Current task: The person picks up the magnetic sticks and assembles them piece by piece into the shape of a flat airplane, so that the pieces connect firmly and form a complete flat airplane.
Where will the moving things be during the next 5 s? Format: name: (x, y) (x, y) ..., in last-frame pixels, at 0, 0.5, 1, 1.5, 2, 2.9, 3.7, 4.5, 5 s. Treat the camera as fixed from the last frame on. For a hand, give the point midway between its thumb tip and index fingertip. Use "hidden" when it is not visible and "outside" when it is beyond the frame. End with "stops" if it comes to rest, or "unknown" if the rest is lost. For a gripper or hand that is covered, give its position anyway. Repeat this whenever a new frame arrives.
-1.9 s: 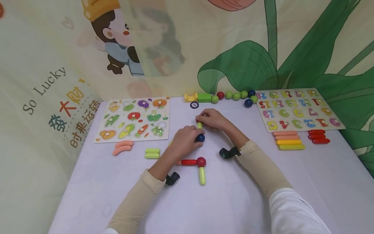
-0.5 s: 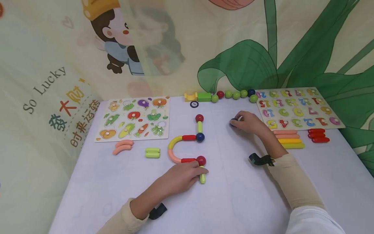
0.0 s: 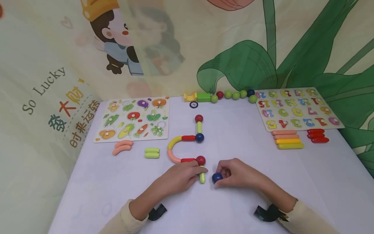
dark blue magnetic ball: (217, 178) (207, 193) (205, 187) stops
pink curved magnetic stick: (123, 142) (123, 142) (123, 142) (123, 142) (123, 142) (121, 144) (139, 132) (214, 111) (207, 114)
left hand: (203, 178) (202, 177) (203, 176) (195, 173) (178, 176) (176, 184) (176, 184) unknown
right hand: (216, 180) (205, 199) (208, 197) (227, 168) (202, 120) (126, 145) (143, 133) (213, 111) (208, 114)

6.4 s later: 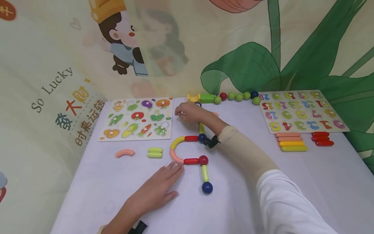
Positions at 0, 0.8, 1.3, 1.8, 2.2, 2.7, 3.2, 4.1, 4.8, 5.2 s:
pink curved magnetic stick: (124, 152) (124, 153) (151, 140) (207, 147) (221, 178) (221, 188) (221, 190) stops
right hand: (176, 117) (130, 159) (153, 141) (205, 151) (220, 178) (220, 190) (217, 196) (217, 184) (235, 118) (224, 97)

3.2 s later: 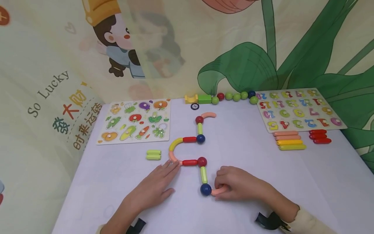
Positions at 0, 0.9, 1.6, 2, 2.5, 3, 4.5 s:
red magnetic ball: (221, 96) (221, 96) (221, 96) (221, 97) (222, 98) (228, 109) (230, 178)
right hand: (215, 197) (216, 184) (233, 118) (221, 98) (219, 98) (224, 111) (227, 181)

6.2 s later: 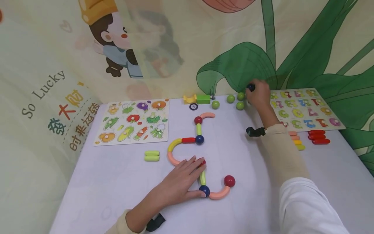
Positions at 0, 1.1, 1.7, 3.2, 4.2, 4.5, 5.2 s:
dark blue magnetic ball: (251, 87) (217, 113) stops
long yellow-green magnetic stick: (300, 148) (300, 148) (300, 148) (283, 151) (221, 130) stops
right hand: (247, 87) (211, 115) (216, 116) (280, 154) (219, 118) (217, 117) (270, 140)

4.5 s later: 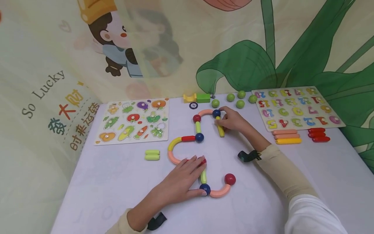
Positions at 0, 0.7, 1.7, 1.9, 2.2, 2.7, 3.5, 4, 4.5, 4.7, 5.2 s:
red magnetic ball: (230, 179) (230, 179) (230, 179) (230, 179) (234, 189) (234, 194) stops
long orange-yellow magnetic stick: (289, 141) hidden (234, 157) (231, 158) (230, 169) (230, 173) stops
green magnetic ball: (240, 104) (240, 104) (240, 104) (240, 104) (240, 104) (240, 104) (240, 104) (242, 104) (233, 141) (228, 149) (228, 156)
right hand: (217, 116) (270, 139) (232, 153) (229, 156) (228, 167) (228, 172) (237, 109) (237, 106) (230, 139) (221, 152) (220, 160)

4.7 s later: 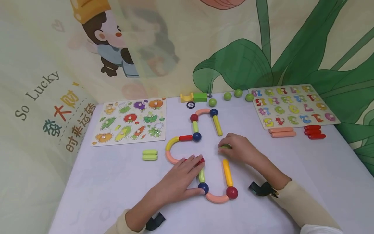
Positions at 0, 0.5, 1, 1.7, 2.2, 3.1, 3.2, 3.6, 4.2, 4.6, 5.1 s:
long yellow-green magnetic stick: (218, 126) (218, 126) (218, 126) (218, 126) (218, 126) (216, 122) (216, 121) stops
green magnetic ball: (226, 148) (225, 155) stops
green magnetic ball: (249, 98) (249, 98) (249, 98) (241, 116) (225, 136) (220, 136) (220, 135) (220, 132) stops
short lime green magnetic stick: (150, 153) (150, 153) (150, 153) (150, 153) (150, 153) (150, 153) (150, 153) (150, 153) (150, 153) (150, 153) (156, 140)
right hand: (218, 151) (218, 159) (230, 132) (237, 116) (216, 137) (213, 136) (213, 136) (213, 132) (217, 131) stops

